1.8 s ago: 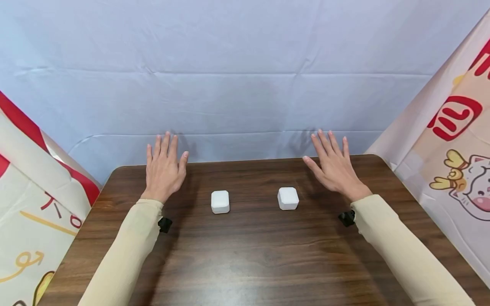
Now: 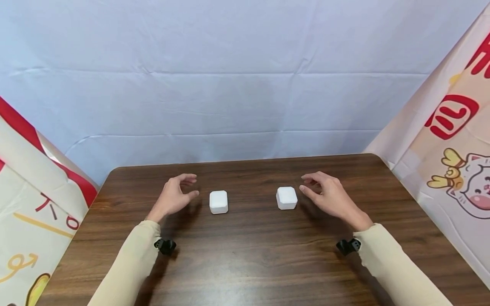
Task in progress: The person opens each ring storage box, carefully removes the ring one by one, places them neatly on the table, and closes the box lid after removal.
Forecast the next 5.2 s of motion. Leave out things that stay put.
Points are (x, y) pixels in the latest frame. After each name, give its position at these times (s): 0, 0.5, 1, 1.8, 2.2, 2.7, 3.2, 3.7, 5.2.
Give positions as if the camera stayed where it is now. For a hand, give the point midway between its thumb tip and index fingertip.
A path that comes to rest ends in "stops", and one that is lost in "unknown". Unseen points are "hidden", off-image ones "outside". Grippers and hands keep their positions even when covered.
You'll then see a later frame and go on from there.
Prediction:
left hand: (203, 184) (213, 198) (218, 203) (221, 206) stops
right hand: (307, 183) (299, 188) (291, 191) (285, 194) (283, 195) (271, 198) (255, 200) (239, 201) (226, 200)

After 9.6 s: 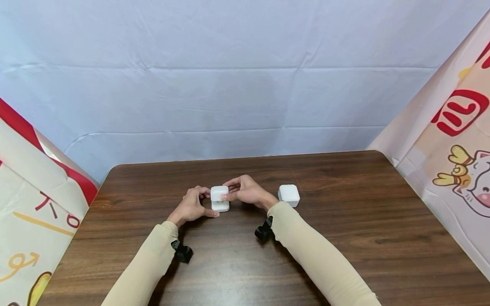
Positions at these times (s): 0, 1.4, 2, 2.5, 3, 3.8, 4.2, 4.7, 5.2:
right hand: (228, 192) (228, 190) (228, 187) (229, 185) (229, 184) (235, 186) (239, 191) (236, 198) (232, 202)

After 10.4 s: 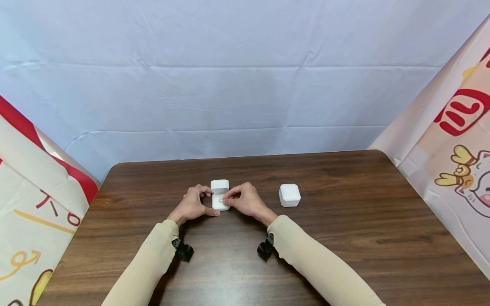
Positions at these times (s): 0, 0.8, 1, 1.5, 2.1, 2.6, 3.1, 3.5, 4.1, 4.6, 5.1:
silver ring: (222, 201) (224, 213) (224, 219) (224, 229) (223, 232) stops
right hand: (229, 200) (232, 216) (232, 220) (232, 229) stops

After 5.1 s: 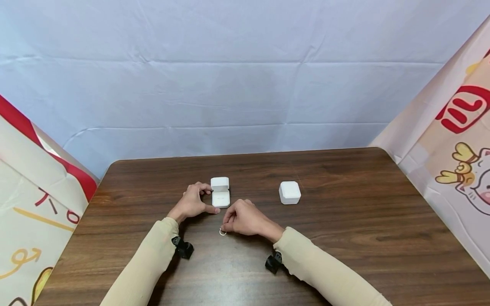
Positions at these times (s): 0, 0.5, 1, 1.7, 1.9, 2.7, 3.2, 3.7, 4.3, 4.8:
right hand: (228, 227) (231, 219) (235, 209) (237, 193) (236, 189) (234, 182) (231, 181) (230, 182) stops

